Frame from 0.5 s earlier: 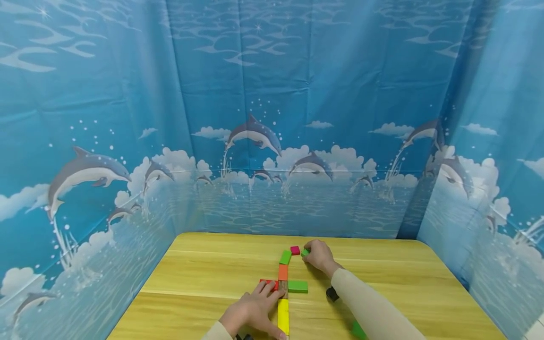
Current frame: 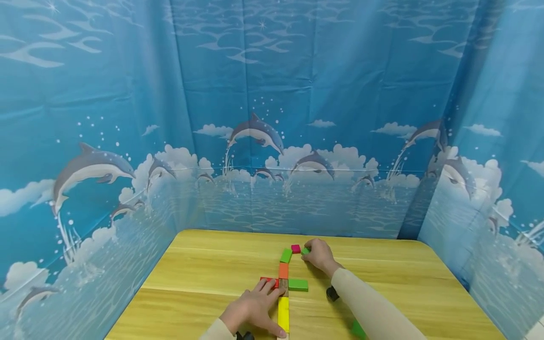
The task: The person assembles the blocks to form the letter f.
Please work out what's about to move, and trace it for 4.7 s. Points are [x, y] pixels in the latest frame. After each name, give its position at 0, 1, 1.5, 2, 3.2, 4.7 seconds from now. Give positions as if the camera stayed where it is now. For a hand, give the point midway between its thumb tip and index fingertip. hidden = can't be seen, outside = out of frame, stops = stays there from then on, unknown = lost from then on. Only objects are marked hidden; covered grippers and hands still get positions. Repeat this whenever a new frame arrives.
green rectangular block: [358, 330] [358, 330] [358, 330] [358, 330] [359, 324] [356, 314]
right hand: [311, 251] [323, 247] [336, 275] [351, 302] [363, 326] [361, 317]

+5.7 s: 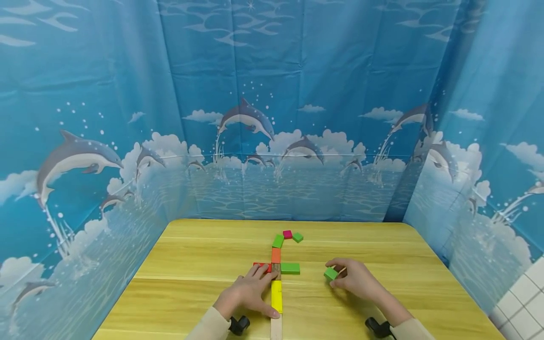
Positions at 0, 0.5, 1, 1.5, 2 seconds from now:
green rectangular block: [331, 274] [322, 258] [314, 247] [310, 246] [306, 244]
right hand: [335, 275] [326, 259] [319, 247] [316, 246] [313, 244]

